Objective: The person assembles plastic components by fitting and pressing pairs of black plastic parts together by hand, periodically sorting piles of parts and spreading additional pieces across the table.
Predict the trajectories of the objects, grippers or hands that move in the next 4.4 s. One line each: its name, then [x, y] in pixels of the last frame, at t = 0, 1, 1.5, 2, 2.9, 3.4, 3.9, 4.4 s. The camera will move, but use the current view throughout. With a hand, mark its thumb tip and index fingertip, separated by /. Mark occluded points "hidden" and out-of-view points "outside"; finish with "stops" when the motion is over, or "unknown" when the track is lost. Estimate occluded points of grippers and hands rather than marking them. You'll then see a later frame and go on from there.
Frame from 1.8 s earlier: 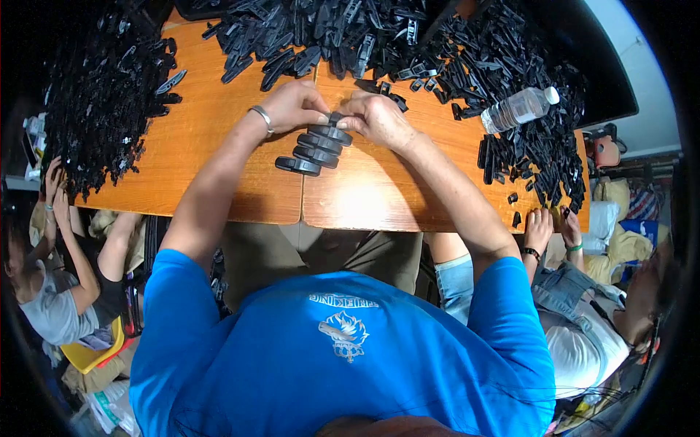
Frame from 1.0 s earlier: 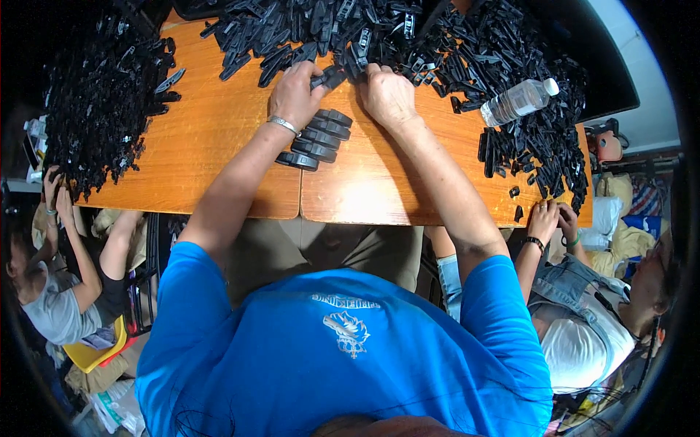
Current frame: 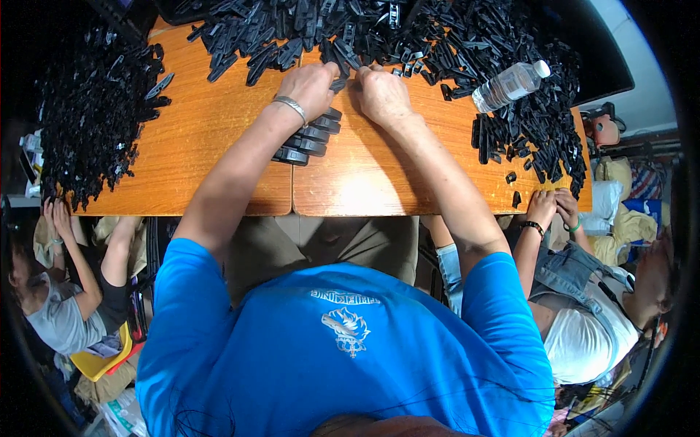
black plastic clip body: [338, 84] [335, 84] [315, 92] [327, 104] stops
black plastic clip body: [320, 65] [320, 65] [320, 65] [320, 65] [330, 91] [328, 89] stops
small black plastic cap: hidden hidden hidden hidden [364, 75] [360, 93] [347, 84] hidden
left hand: [332, 91]/[332, 80] [325, 74]/[325, 70] [307, 96]/[306, 88] [308, 100]/[314, 90] [322, 94]/[321, 85] stops
right hand: [358, 91]/[363, 80] [333, 96]/[333, 74] [338, 97]/[339, 82] [338, 100]/[343, 91] [361, 84]/[367, 79] [358, 100]/[360, 89] [346, 92]/[351, 78] [333, 95]/[335, 82]

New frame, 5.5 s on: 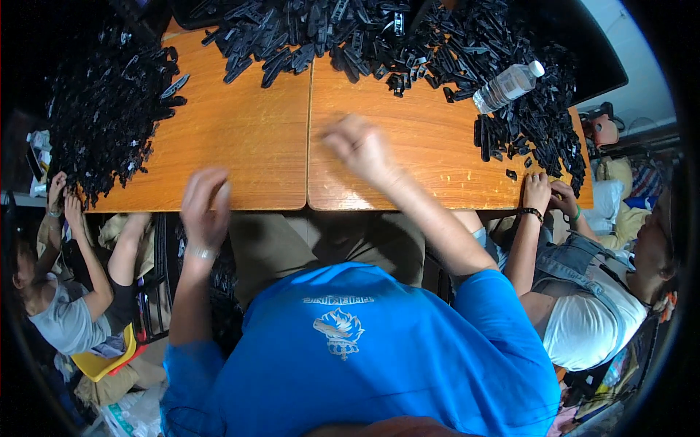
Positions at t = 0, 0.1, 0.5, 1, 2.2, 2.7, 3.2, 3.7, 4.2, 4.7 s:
black plastic clip body: hidden hidden [360, 70] [337, 89] [328, 118] [331, 116] hidden hidden hidden hidden
black plastic clip body: hidden hidden hidden hidden [332, 80] [332, 80] [332, 80] [337, 88] [344, 112] [342, 131]
small black plastic cap: hidden hidden [389, 79] [369, 95] [353, 115] hidden hidden hidden hidden hidden
small black plastic cap: hidden hidden hidden hidden [377, 80] [377, 80] [377, 79] [384, 81] [364, 115] [369, 122]
left hand: [223, 186]/[222, 175] [276, 133]/[276, 120] [358, 79]/[362, 60] [331, 97]/[338, 70] [322, 125]/[318, 114] [328, 123]/[321, 116] [237, 141]/[238, 130] [330, 95]/[325, 89] [344, 135]/[341, 122] [329, 117]/[344, 111]
right hand: [329, 143]/[329, 137] [376, 110]/[377, 100] [388, 85]/[390, 73] [378, 100]/[376, 88] [360, 121]/[357, 111] [343, 122]/[341, 111] [384, 86]/[381, 76] [383, 83]/[381, 77] [378, 122]/[373, 116] [369, 128]/[378, 120]

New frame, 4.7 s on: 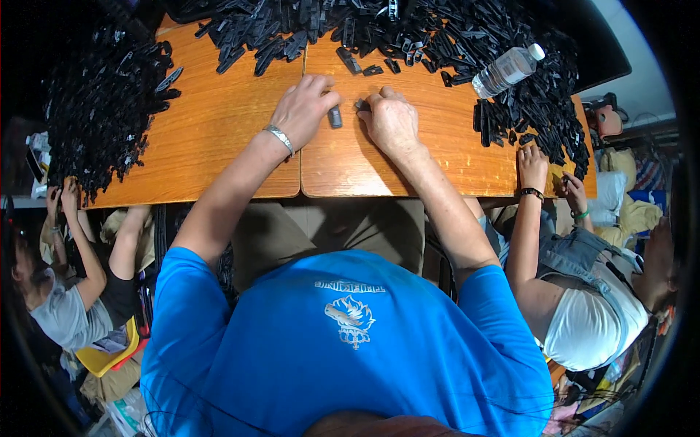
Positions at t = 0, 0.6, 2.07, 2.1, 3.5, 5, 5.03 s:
black plastic clip body: [349, 60] [349, 60] [338, 105] [338, 104] [317, 110] hidden hidden
small black plastic cap: [373, 70] [373, 70] [373, 70] [373, 70] [373, 70] [363, 74] [360, 77]
left hand: [321, 103]/[336, 96] [322, 118]/[317, 110] [334, 113]/[331, 100] [332, 113]/[329, 100] [312, 118]/[304, 110] [299, 46]/[293, 35] [299, 44]/[292, 35]
right hand: [363, 113]/[371, 104] [358, 118]/[355, 106] [381, 121]/[386, 115] [379, 119]/[385, 113] [323, 117]/[324, 103] [363, 81]/[358, 67] [361, 83]/[357, 70]

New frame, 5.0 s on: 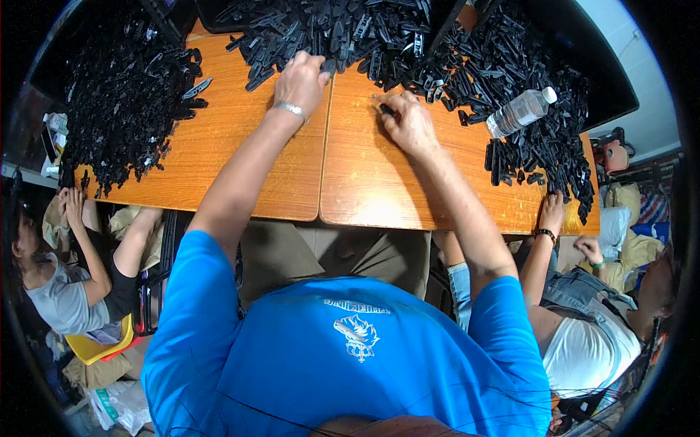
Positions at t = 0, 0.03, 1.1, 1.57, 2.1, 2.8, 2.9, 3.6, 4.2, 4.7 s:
black plastic clip body: [328, 68] [328, 67] [317, 81] [344, 136] [341, 141] [342, 138] [316, 158] hidden hidden hidden
black plastic clip body: hidden hidden [333, 83] [333, 83] [333, 83] [333, 83] [333, 83] [341, 77] [346, 120] [347, 124]
small black plastic cap: [387, 109] [384, 111] [376, 143] [378, 143] [366, 139] hidden hidden hidden hidden hidden
small black plastic cap: [415, 103] [415, 103] [415, 103] [415, 103] [415, 103] [415, 103] [415, 103] [401, 111] [377, 121] [368, 122]
left hand: [330, 74]/[324, 63] [329, 72]/[323, 62] [313, 93]/[305, 88] [341, 132]/[337, 126] [334, 147]/[333, 137] [335, 143]/[331, 135] [305, 164]/[302, 157] [338, 86]/[338, 73] [343, 122]/[340, 110] [340, 130]/[337, 120]
right hand: [386, 115]/[383, 101] [384, 118]/[382, 104] [380, 151]/[379, 140] [379, 151]/[380, 139] [365, 147]/[368, 132] [350, 145]/[347, 132] [330, 165]/[328, 156] [406, 118]/[403, 109] [375, 129]/[382, 118] [370, 130]/[371, 117]

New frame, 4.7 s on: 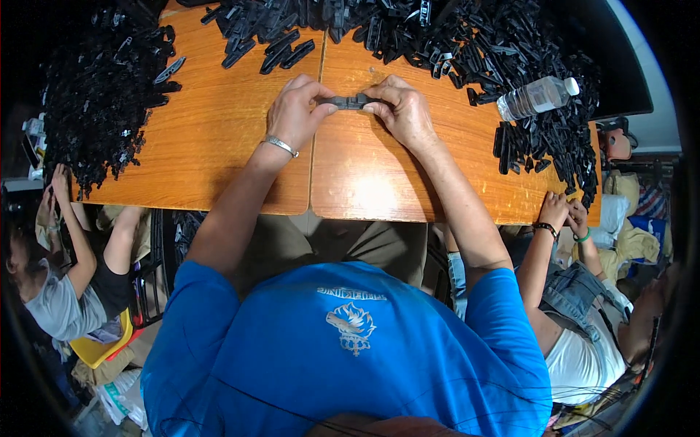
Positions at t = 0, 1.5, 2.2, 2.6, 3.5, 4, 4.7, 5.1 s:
bunch of small black plastic caps: hidden [380, 73] [408, 92] stops
left hand: [331, 108]/[327, 96] [337, 63]/[349, 47] [319, 69]/[335, 54] [314, 68]/[330, 53] [314, 68]/[331, 53] [311, 70]/[330, 56] [320, 67]/[338, 53] [320, 67]/[336, 53]
right hand: [366, 108]/[367, 93] [373, 83]/[383, 70] [432, 34]/[435, 32] [442, 37]/[437, 37] [437, 31]/[434, 32] outside [429, 32]/[428, 32] [448, 32]/[445, 29]

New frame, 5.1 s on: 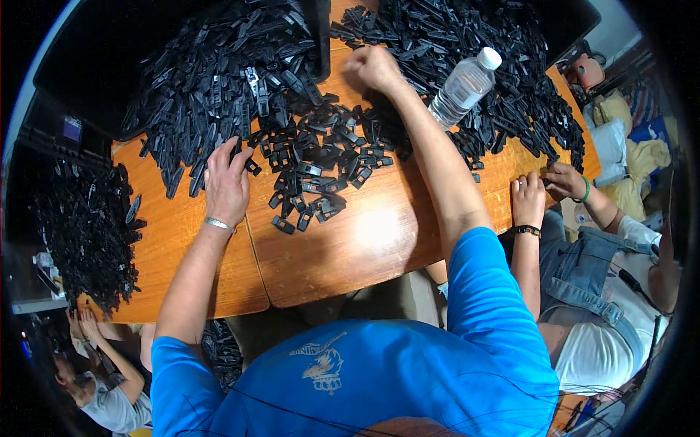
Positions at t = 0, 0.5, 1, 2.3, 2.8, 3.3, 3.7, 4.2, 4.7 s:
right hand: [348, 68]/[345, 65] [351, 62]/[351, 56] [342, 75]/[342, 73] [330, 123]/[332, 114] [393, 111]/[385, 103] [411, 92]/[413, 86] [412, 120]/[412, 118] [404, 127]/[402, 117] [390, 163]/[398, 142]

